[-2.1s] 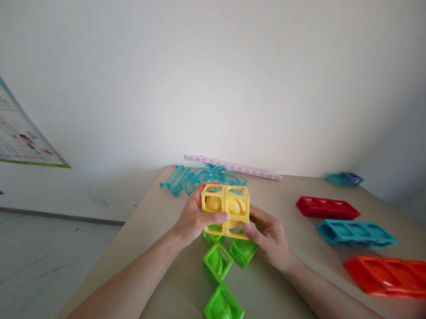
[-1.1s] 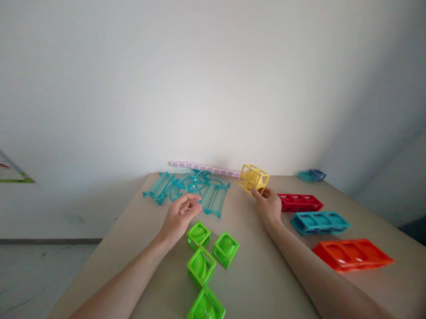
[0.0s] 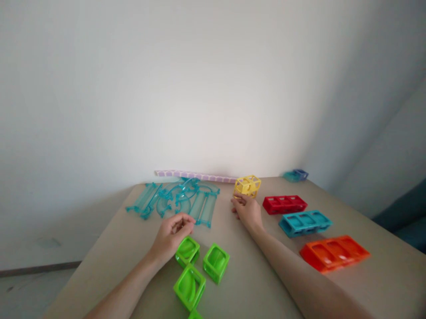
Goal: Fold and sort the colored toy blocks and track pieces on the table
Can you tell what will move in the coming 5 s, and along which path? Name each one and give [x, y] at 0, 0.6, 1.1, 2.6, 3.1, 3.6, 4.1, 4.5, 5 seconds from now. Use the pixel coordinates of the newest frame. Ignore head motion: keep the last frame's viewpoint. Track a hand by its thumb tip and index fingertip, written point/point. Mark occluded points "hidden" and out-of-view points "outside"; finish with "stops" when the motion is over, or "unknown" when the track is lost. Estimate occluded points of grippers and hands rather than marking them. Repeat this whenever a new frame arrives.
yellow cube block cluster: [248, 187] [255, 183] [261, 184] stops
green cube block: [187, 253] [187, 253] [188, 252] [193, 231] [195, 231] [193, 230] [196, 233] [193, 233] [188, 226]
green cube block: [216, 263] [216, 263] [216, 263] [218, 227] [216, 221] [210, 227] [215, 231] [211, 227] [200, 216]
green cube block: [190, 286] [190, 286] [190, 286] [190, 286] [190, 286] [190, 286] [190, 286] [190, 286] [199, 260]
green cube block: [195, 315] [195, 315] [195, 315] [195, 315] [195, 315] [195, 315] [195, 315] [195, 315] [224, 254]
left hand: [195, 223]/[195, 225] [194, 221]/[193, 224] [193, 240]/[197, 237] [199, 243]/[198, 214] [200, 241]/[198, 224] [200, 239]/[195, 222] [201, 244]/[200, 223] [203, 240]/[205, 225] [196, 225]/[191, 217]
right hand: [235, 200]/[234, 195] [236, 195]/[239, 181] [237, 196]/[233, 192] [214, 228]/[219, 223] [221, 210]/[212, 208] [215, 229]/[206, 223] [216, 217]/[219, 243] [224, 211]/[218, 243] [211, 255]/[204, 242]

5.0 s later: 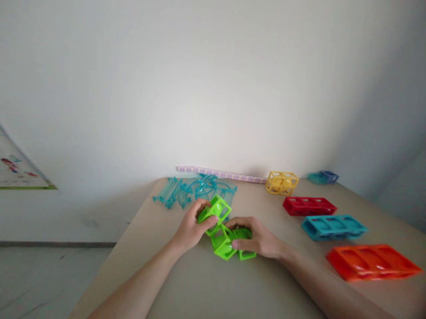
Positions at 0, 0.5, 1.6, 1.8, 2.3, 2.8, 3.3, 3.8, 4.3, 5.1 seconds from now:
green cube block: [208, 217] [198, 210] [206, 224] [210, 228] [209, 240] [205, 232] [211, 236] [209, 233] [213, 235] [210, 236]
green cube block: [220, 208] [204, 194] [213, 204] [215, 208] [208, 217] [199, 211] [205, 213] [205, 214] [211, 213] [209, 214]
green cube block: [224, 243] [230, 229] [237, 212] [236, 210] [225, 219] [216, 208] [222, 211] [222, 210] [226, 211] [226, 213]
green cube block: [245, 245] [249, 244] [250, 231] [248, 232] [239, 241] [229, 226] [229, 233] [226, 230] [230, 231] [228, 235]
left hand: [217, 216]/[212, 209] [197, 198]/[208, 200] [203, 202]/[214, 211] [208, 205]/[225, 214] [220, 222]/[213, 201] [211, 208]/[207, 199] [217, 218]/[212, 201] [221, 227]/[208, 191] [221, 226]/[211, 198] [220, 224]/[210, 199]
right hand: [232, 244]/[224, 233] [238, 227]/[230, 221] [246, 207]/[239, 214] [243, 208]/[236, 211] [234, 220]/[228, 217] [230, 237]/[224, 221] [230, 228]/[222, 236] [235, 217]/[227, 225] [232, 216]/[226, 212] [232, 222]/[229, 212]

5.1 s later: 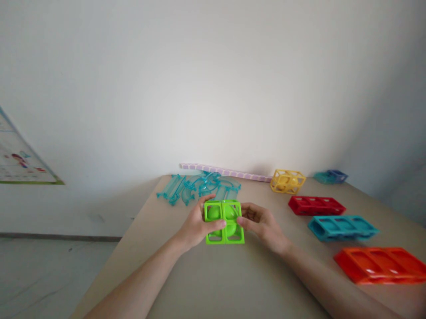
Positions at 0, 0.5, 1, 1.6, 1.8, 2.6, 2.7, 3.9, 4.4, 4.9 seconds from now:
green cube block: [214, 234] [219, 227] [217, 224] [255, 193] [258, 193] [252, 187] [251, 186] [256, 185] [258, 183] [260, 184]
green cube block: [214, 212] [219, 207] [219, 204] [258, 181] [260, 180] [252, 178] [251, 177] [256, 176] [258, 175] [260, 175]
green cube block: [232, 211] [235, 207] [236, 206] [269, 183] [262, 178] [264, 177] [264, 177] [269, 176] [272, 175] [275, 175]
green cube block: [234, 233] [237, 227] [236, 226] [266, 196] [262, 192] [263, 186] [263, 185] [268, 184] [270, 183] [273, 182]
translucent teal straight track: [229, 192] [229, 192] [229, 192] [229, 192] [229, 192] [229, 192] [229, 192] [229, 192] [232, 198] [241, 193]
left hand: [225, 222]/[214, 197] [222, 213]/[213, 197] [219, 212]/[212, 195] [218, 208]/[213, 196] [218, 208]/[215, 198] [219, 209]/[216, 200] [219, 210]/[216, 200] [232, 218]/[238, 211] [257, 204]/[249, 191] [244, 221]/[250, 211]
right hand: [237, 221]/[233, 211] [240, 213]/[236, 207] [239, 217]/[236, 209] [259, 192]/[268, 194] [255, 189]/[262, 190] unknown

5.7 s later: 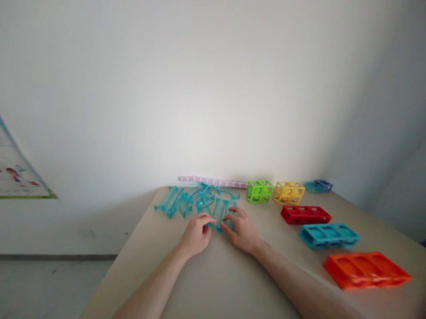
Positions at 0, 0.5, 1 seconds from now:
translucent teal straight track: [222, 214] [223, 217] [229, 220]
left hand: [207, 227]/[219, 222] [207, 219]/[207, 222] [207, 220]/[210, 215]
right hand: [223, 224]/[222, 221] [226, 226]/[226, 225] [236, 222]/[236, 210]

